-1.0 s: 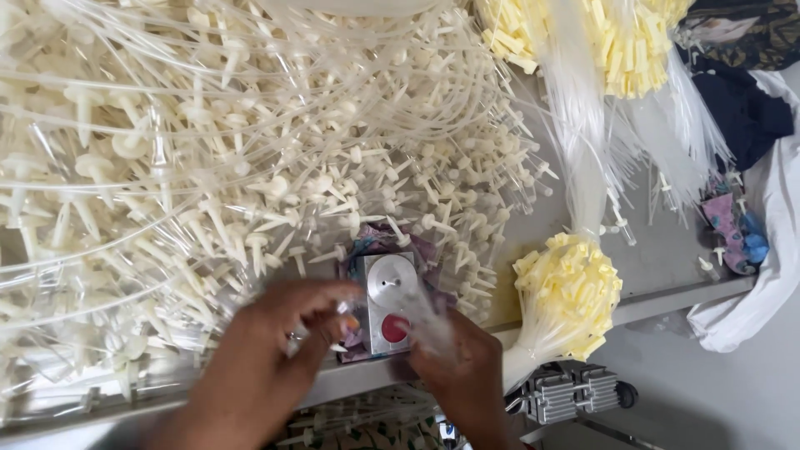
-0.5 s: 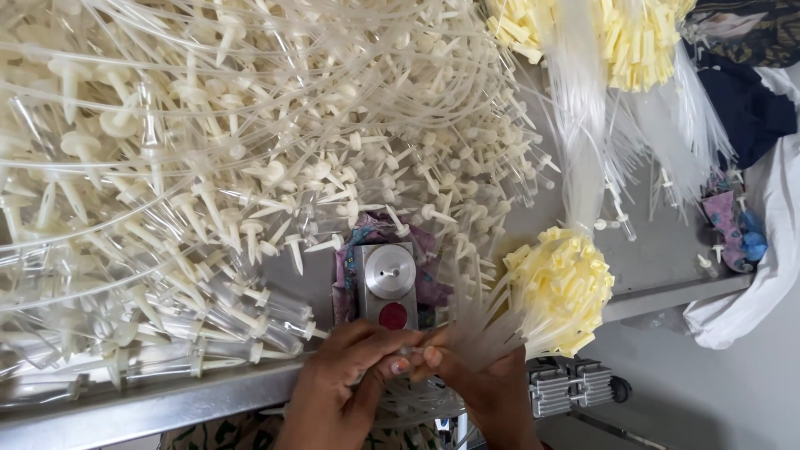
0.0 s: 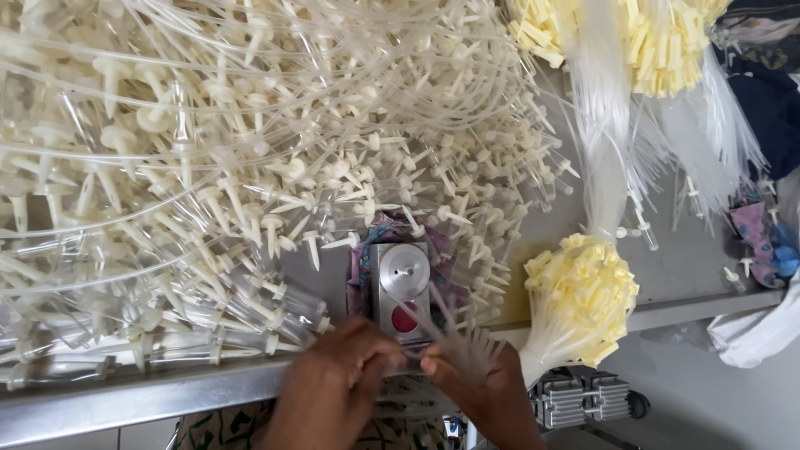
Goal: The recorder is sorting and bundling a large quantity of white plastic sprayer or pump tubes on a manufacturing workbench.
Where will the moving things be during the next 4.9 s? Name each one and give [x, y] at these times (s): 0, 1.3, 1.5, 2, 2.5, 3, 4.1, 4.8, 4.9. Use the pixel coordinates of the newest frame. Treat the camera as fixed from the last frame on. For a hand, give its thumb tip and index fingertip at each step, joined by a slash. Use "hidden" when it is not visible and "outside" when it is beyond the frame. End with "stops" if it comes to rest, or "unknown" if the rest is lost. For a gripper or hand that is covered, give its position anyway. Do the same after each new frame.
bundle of clear plastic tubes: [468, 354] [467, 344] [454, 342] [606, 311] [448, 327] [489, 336] [464, 334] [467, 328] [480, 316]
clear chamber with white spike: [398, 359] [390, 363] [364, 347] hidden hidden hidden hidden hidden hidden
clear chamber with white spike: [306, 306] [306, 306] [306, 306] [306, 306] [364, 333] [415, 356] [401, 358] hidden hidden
left hand: [376, 358]/[386, 343] [391, 376]/[406, 351] [394, 359]/[397, 325] [392, 385]/[396, 383] [332, 303]/[327, 289] [402, 359]/[423, 339] [383, 366]/[399, 345] [460, 394]/[468, 353] [432, 402]/[451, 371]
right hand: [428, 368]/[427, 359] [428, 358]/[429, 347] [426, 365]/[424, 346] [541, 319]/[519, 320] [430, 338]/[436, 326] [443, 344]/[440, 336] [424, 350]/[420, 351] [440, 360]/[437, 330] [448, 349]/[441, 325]

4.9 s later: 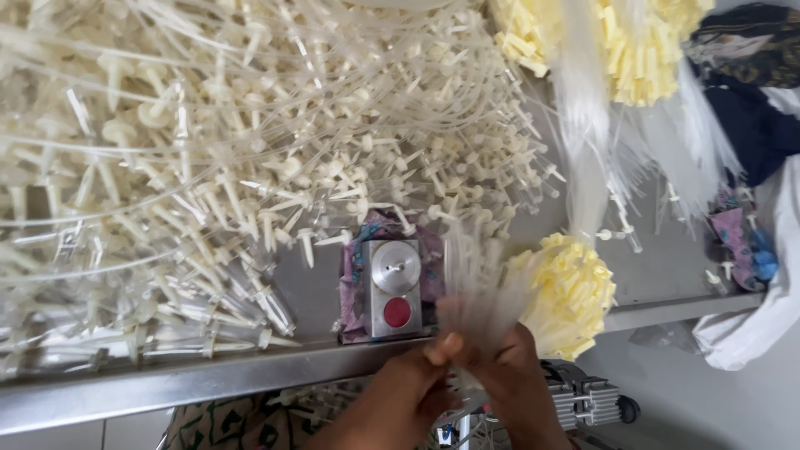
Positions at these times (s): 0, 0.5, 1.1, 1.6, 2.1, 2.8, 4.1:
bundle of clear plastic tubes: [481, 312] [454, 316] [484, 334] [459, 341] [439, 323] [493, 335] [462, 342]
clear chamber with white spike: [274, 307] [344, 325] [417, 344] [389, 344] hidden hidden hidden
clear chamber with white spike: hidden hidden hidden hidden hidden [417, 348] [397, 357]
left hand: [434, 398]/[452, 366] [310, 316]/[325, 286] [408, 358]/[426, 334] [400, 353]/[401, 346] [293, 283]/[314, 267] [407, 358]/[425, 338] [397, 356]/[407, 347]
right hand: [450, 343]/[443, 321] [423, 330]/[428, 319] [439, 346]/[439, 342] [426, 358]/[430, 342] [428, 336]/[431, 314] [443, 347]/[442, 340] [426, 358]/[427, 342]

